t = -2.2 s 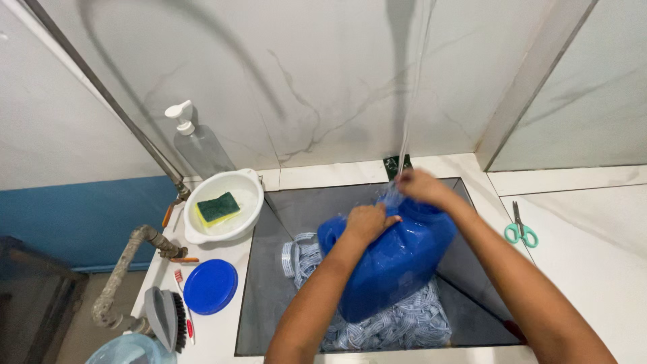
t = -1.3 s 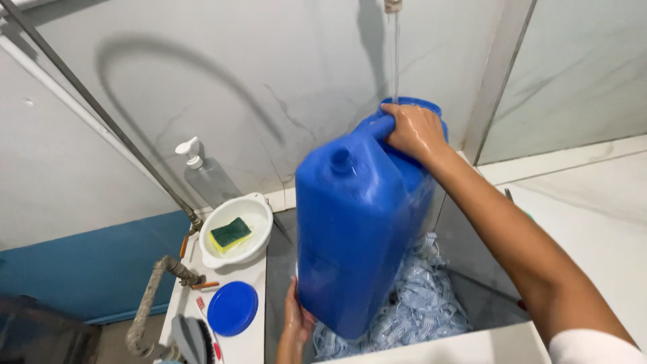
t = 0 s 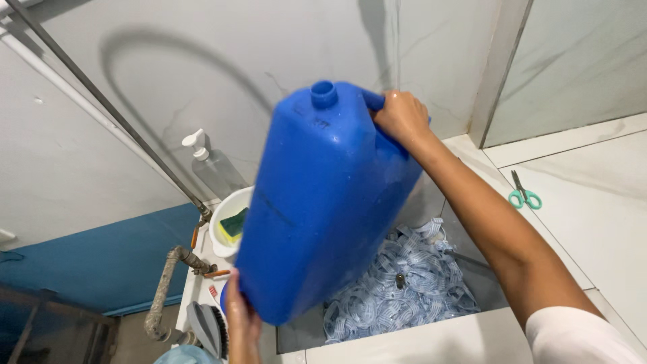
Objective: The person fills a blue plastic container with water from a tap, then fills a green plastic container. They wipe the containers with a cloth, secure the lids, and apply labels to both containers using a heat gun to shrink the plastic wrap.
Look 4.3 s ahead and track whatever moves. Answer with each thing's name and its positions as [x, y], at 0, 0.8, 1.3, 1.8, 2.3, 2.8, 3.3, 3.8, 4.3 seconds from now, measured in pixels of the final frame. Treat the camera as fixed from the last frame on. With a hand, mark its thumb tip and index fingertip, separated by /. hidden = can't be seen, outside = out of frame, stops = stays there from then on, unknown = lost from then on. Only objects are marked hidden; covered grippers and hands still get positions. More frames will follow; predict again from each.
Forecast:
blue plastic water container: [323, 200] [380, 201] [383, 197] [389, 247] [408, 237] [379, 247] [328, 258] [335, 258] [337, 258]
left hand: [235, 273]/[249, 267] [373, 141]/[350, 100] [267, 161]/[264, 146] [379, 227]/[368, 217] [404, 198]/[395, 188] [348, 241]/[344, 230] [268, 308]/[255, 275] [270, 322]/[258, 296] [267, 322]/[258, 296]
right hand: [366, 113]/[382, 116] [389, 222]/[398, 204] [441, 190]/[449, 178] [383, 221]/[377, 193] [387, 167]/[382, 174] [374, 162]/[378, 160] [395, 180]/[392, 173] [409, 204]/[392, 228] [412, 182]/[391, 207]

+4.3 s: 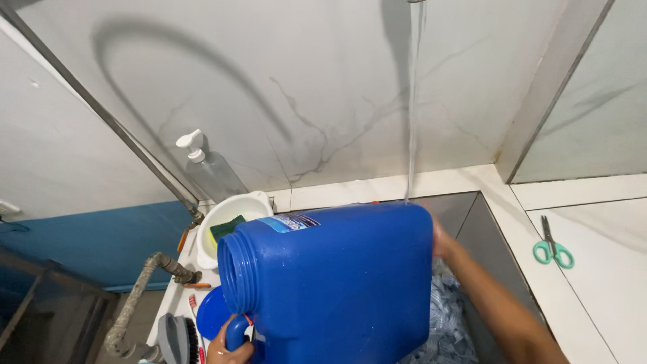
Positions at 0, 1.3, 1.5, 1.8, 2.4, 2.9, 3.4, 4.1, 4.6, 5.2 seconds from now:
blue plastic water container: [334, 283] [330, 295] [324, 303] [333, 299] [380, 292] [395, 283] [407, 281] [393, 184] [419, 234] [425, 240]
orange valve lever on thick pipe: [198, 286] [198, 286] [198, 286] [198, 286] [198, 286] [198, 286] [198, 286] [205, 280] [199, 284] [180, 259]
left hand: [250, 344]/[245, 313] [267, 335]/[266, 294] [285, 320]/[292, 273] [291, 321]/[306, 279] [365, 275]/[353, 260] [405, 256]/[386, 252] [402, 262]/[388, 252] [212, 273]/[212, 269] [207, 268]/[208, 265] [181, 254]/[182, 249]
right hand: [426, 209]/[400, 233] [392, 231]/[383, 224] [396, 243]/[392, 234] [404, 225]/[403, 236] [388, 200]/[386, 209] [381, 220]/[384, 228] [408, 252]/[394, 223] [413, 199]/[429, 194] [401, 253]/[397, 255] [396, 273]/[392, 270]

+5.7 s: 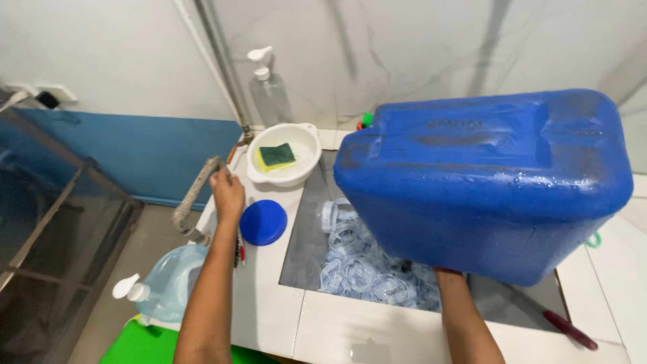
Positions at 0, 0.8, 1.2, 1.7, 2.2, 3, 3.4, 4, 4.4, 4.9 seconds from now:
blue plastic water container: [483, 182] [455, 176] [439, 144] [424, 135] [368, 158] [400, 177] outside hidden outside outside
orange valve lever on thick pipe: [226, 176] [247, 198] [248, 209] stops
left hand: [234, 175]/[226, 167] [266, 194]/[239, 180] [331, 166]/[328, 152] [377, 245]/[345, 202] [337, 250]/[315, 216] [382, 329]/[402, 279] outside outside outside outside
right hand: [439, 207]/[433, 204] [443, 202]/[438, 196] [436, 195]/[428, 189] [437, 193]/[430, 187] [443, 224]/[438, 213] outside unknown

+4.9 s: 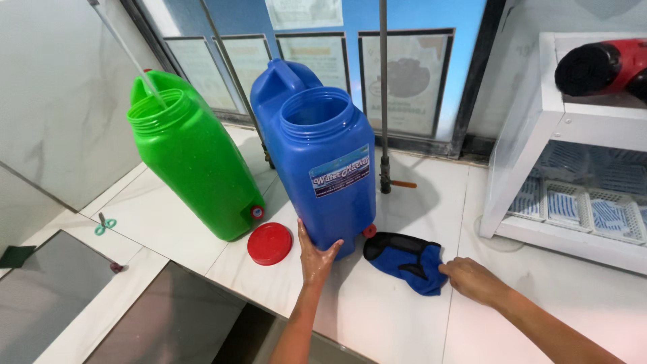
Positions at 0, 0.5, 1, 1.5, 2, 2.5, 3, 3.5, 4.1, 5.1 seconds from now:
blue plastic water container: [318, 162] [329, 168] [364, 174] [377, 175] [371, 169] stops
blue and black cloth: [407, 262] [487, 307] [438, 307] stops
left hand: [343, 241]/[296, 217] [351, 252]/[305, 228] [386, 265]/[334, 242] [378, 273]/[334, 245] [245, 277]/[237, 257] outside outside outside outside outside
right hand: [448, 278]/[437, 271] [522, 328]/[518, 325] [410, 173]/[400, 175] [412, 155]/[404, 156] [430, 266]/[427, 267] [144, 282]/[143, 278] [1, 277]/[2, 282] outside outside [56, 331]/[64, 327]

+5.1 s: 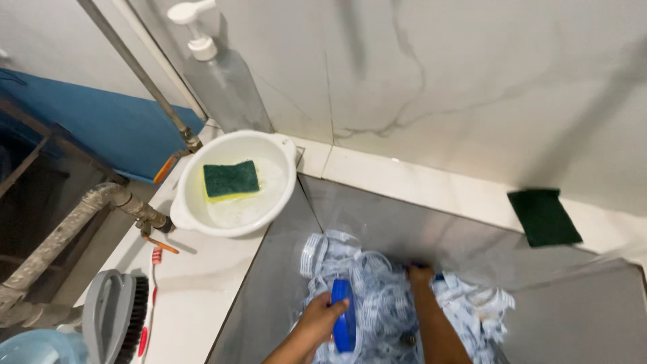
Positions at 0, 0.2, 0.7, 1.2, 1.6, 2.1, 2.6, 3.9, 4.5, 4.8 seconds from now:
large round blue lid: [343, 315] [337, 308] [415, 246] [470, 244] [525, 329] outside outside hidden hidden hidden
small blue screw cap: [417, 268] [405, 267] [439, 271] outside hidden hidden hidden hidden hidden hidden
left hand: [346, 302]/[346, 308] [337, 293]/[338, 298] [421, 257]/[419, 239] [488, 249]/[471, 236] [551, 308]/[524, 294] [556, 350]/[526, 337] outside unknown
right hand: [406, 255]/[411, 257] [402, 250]/[413, 251] [440, 250]/[436, 253] outside unknown

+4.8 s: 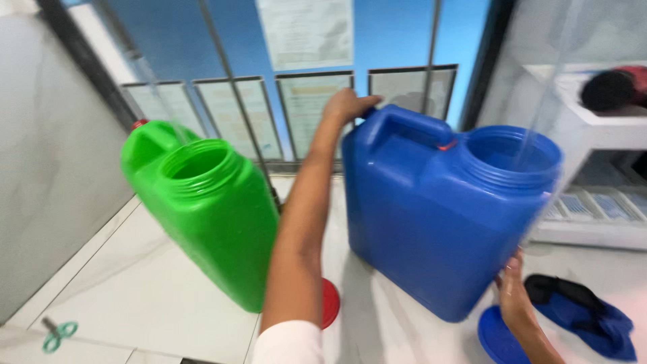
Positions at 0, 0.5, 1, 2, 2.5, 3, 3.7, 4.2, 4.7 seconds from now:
blue plastic water container: [445, 207] [444, 211] [434, 212] [453, 218] [453, 218] hidden hidden hidden hidden
blue and black cloth: [581, 313] [581, 313] [581, 313] outside outside outside outside outside outside
left hand: [379, 99]/[363, 109] [368, 110]/[375, 105] [372, 87]/[365, 90] [335, 185]/[329, 171] outside/[359, 355] outside outside outside [1, 352]/[10, 361]
right hand: [514, 261]/[516, 243] [514, 262]/[513, 240] [509, 267]/[509, 244] outside outside outside outside outside outside

